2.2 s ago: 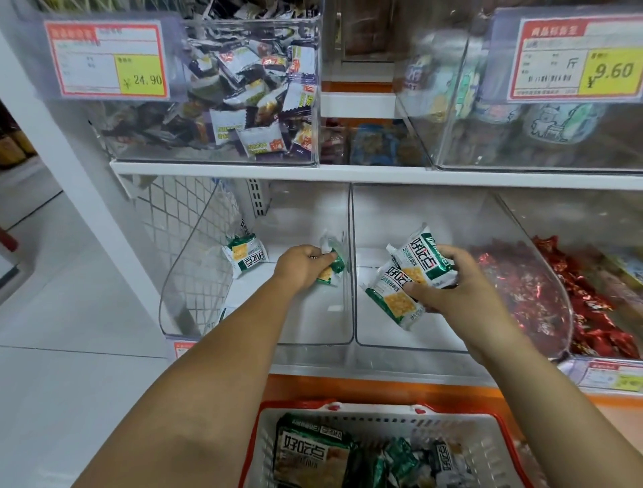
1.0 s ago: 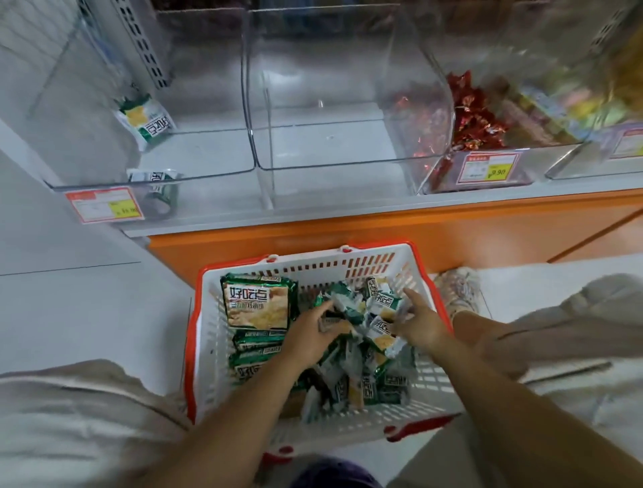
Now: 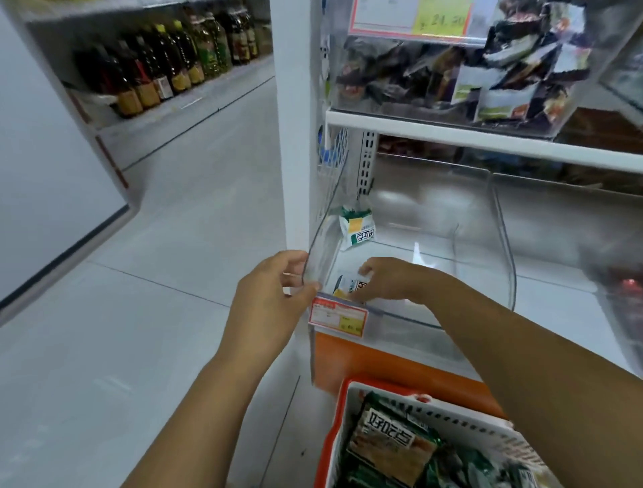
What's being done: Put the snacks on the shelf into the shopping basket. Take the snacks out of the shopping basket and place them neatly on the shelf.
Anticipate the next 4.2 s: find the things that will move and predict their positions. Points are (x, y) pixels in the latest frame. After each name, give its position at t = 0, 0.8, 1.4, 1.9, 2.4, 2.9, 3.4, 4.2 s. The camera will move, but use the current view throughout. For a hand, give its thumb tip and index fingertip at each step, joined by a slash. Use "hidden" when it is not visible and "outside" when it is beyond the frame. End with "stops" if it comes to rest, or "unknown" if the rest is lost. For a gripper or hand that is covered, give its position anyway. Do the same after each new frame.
small green-white biscuit packet: (357, 227) (354, 223) (347, 258) (499, 349) outside outside hidden hidden
small green-white biscuit packet: (349, 288) (345, 242) (349, 276) (511, 414) outside outside hidden hidden
large green walnut biscuit pack: (392, 445) (392, 445) (392, 445) (392, 445) (392, 445) (392, 445) (394, 443) (443, 343)
left hand: (317, 282)/(311, 257) (312, 272)/(306, 267) (312, 279)/(311, 266) (480, 334)/(482, 305) outside outside/(474, 466) (347, 465)/(346, 423) (391, 333)/(394, 292)
right hand: (346, 299)/(359, 277) (341, 251)/(349, 204) (340, 285)/(352, 252) (491, 431)/(486, 324) outside outside (410, 449)/(426, 411) (490, 354)/(485, 321)

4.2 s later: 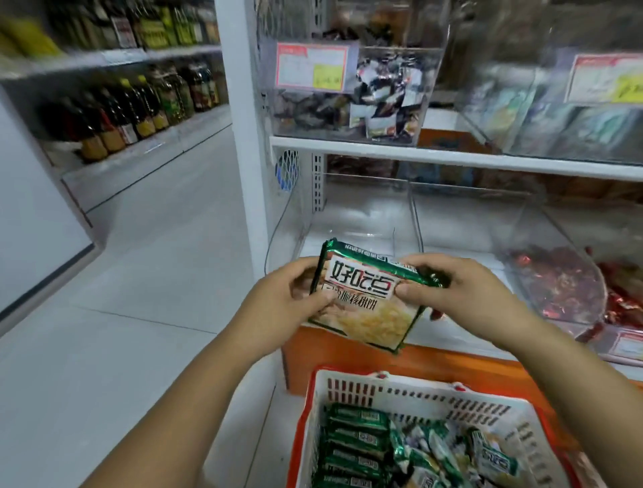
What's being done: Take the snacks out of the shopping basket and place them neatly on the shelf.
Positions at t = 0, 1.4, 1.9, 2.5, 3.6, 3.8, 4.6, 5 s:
large green walnut biscuit pack: (370, 295) (348, 214) (350, 204) stops
large green walnut biscuit pack: outside outside outside outside (425, 414) (416, 367) (349, 227) (348, 208)
large green walnut biscuit pack: outside outside outside outside (383, 337) (360, 303) (282, 250) (304, 249)
left hand: (330, 290)/(331, 261) (283, 279)/(270, 262) (307, 382)/(301, 356) outside/(305, 435) (383, 368)/(378, 333) (361, 328)/(359, 299) (259, 233)/(265, 228) (279, 233)/(286, 228)
right hand: (395, 290)/(392, 270) (365, 199)/(366, 175) (382, 377)/(378, 359) outside (461, 400)/(427, 343) (455, 357)/(431, 299) (365, 214)/(362, 199) (331, 196)/(323, 206)

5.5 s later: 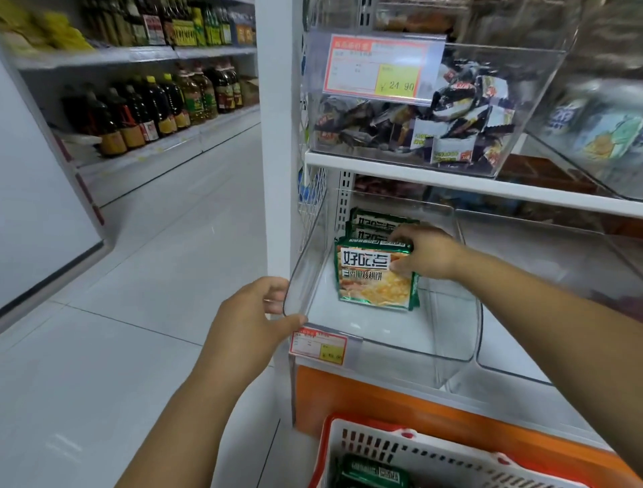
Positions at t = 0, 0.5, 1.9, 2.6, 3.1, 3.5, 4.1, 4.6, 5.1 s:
large green walnut biscuit pack: (377, 274) (381, 259) stops
large green walnut biscuit pack: outside outside outside outside (478, 350) (375, 294) (370, 264) stops
large green walnut biscuit pack: outside outside (397, 460) (445, 376) (317, 315) (265, 315) (352, 320) (361, 306) (370, 300)
left hand: (306, 315)/(292, 283) (307, 350)/(286, 315) outside/(359, 441) (483, 411)/(457, 382) (300, 279)/(308, 287) (235, 278)/(246, 288) (324, 285)/(329, 284) (312, 334)/(290, 283) (326, 436)/(296, 367)
right hand: (392, 264)/(388, 238) (417, 271)/(417, 251) outside/(415, 471) (539, 453)/(521, 385) (510, 322)/(528, 305) (389, 273)/(397, 261) (383, 308)/(376, 279) (382, 296)/(399, 270) (388, 484)/(389, 462)

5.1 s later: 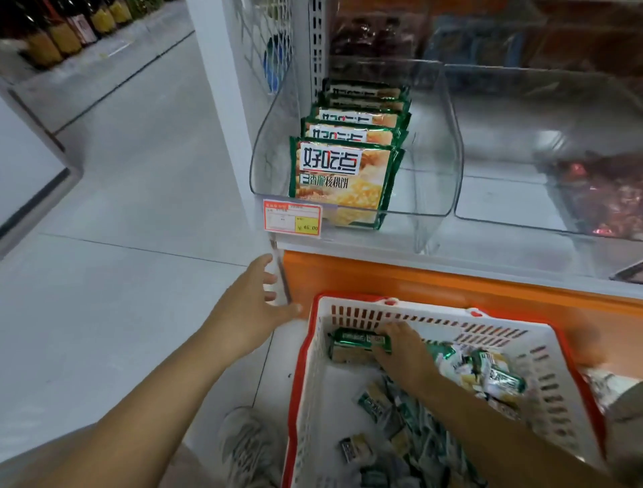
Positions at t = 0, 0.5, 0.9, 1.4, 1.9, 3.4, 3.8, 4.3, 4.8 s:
large green walnut biscuit pack: (360, 345) (360, 348) (387, 320) (370, 183) (382, 226) (321, 196) stops
small green-white biscuit packet: hidden hidden hidden hidden hidden hidden hidden (462, 372) (483, 383)
left hand: (309, 300)/(276, 248) (312, 385)/(315, 350) (358, 312)/(359, 277) (326, 189)/(321, 158) (359, 181)/(362, 126) (413, 386)/(412, 352) (409, 399)/(415, 368) (419, 372)/(419, 373) (435, 385)/(409, 363)
right hand: (374, 343)/(376, 328) (374, 356)/(381, 334) (428, 297)/(422, 286) (426, 213)/(428, 151) (409, 192)/(402, 141) (470, 382)/(464, 367) (427, 395)/(437, 356) (462, 382)/(472, 355) (481, 402)/(484, 368)

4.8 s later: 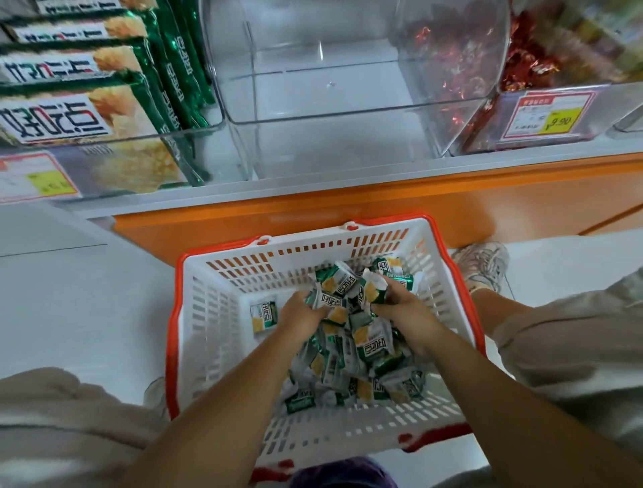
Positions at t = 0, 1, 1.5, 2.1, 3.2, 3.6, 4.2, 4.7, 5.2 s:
small green-white biscuit packet: (374, 289) (367, 172) outside (272, 20) (270, 13) stops
small green-white biscuit packet: (330, 305) (269, 185) outside outside (281, 52) (272, 48) (273, 40) stops
small green-white biscuit packet: hidden hidden hidden hidden hidden hidden hidden (361, 317) (344, 304)
left hand: (332, 304)/(310, 290) (300, 174)/(230, 129) outside outside (230, 56)/outside (231, 62)/outside (265, 210)/(265, 175) (353, 330)/(348, 294) (352, 320)/(332, 285)
right hand: (368, 308)/(369, 276) (346, 193)/(366, 132) outside (275, 35)/outside (288, 55)/(295, 28) (283, 42)/(295, 11) (401, 124)/(399, 107) (403, 320)/(406, 297) (378, 315)/(394, 279)

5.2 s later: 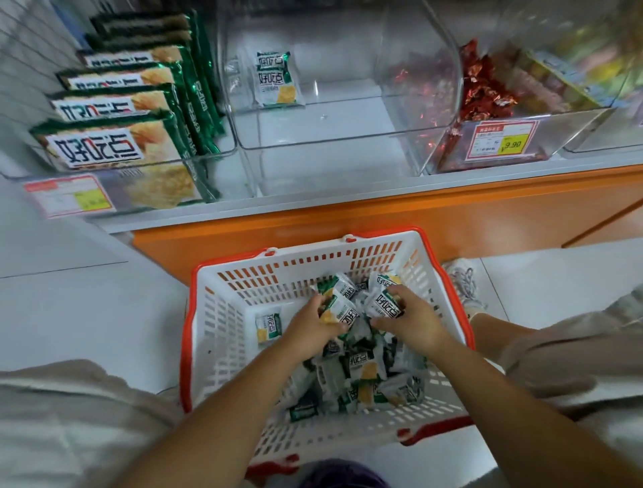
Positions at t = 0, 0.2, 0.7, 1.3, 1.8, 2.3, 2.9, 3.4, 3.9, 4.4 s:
small green-white biscuit packet: (383, 305) (375, 255) (305, 68) (280, 101) (277, 95) (274, 88) stops
small green-white biscuit packet: (340, 310) (323, 268) (175, 91) (162, 46) (239, 31) (277, 112) stops
small green-white biscuit packet: hidden hidden hidden hidden hidden hidden hidden (326, 328) (320, 307) (282, 205)
small green-white biscuit packet: hidden hidden hidden hidden hidden hidden (349, 268) (370, 282) (380, 290) (350, 218)
left hand: (348, 323)/(328, 293) (336, 277)/(320, 258) (191, 80)/(172, 58) (166, 49)/(147, 18) (221, 74)/(190, 20) (234, 99)/(209, 44) (258, 177)/(263, 144) (325, 332)/(312, 316) (327, 310)/(320, 299) (315, 223)/(293, 161)
right hand: (371, 318)/(385, 286) (360, 270)/(373, 245) (305, 86)/(313, 62) (276, 92)/(292, 54) (265, 41)/(254, 6) (287, 111)/(287, 88) (318, 87)/(313, 78) (376, 286)/(372, 267) (367, 298)/(380, 284) (346, 225)/(340, 203)

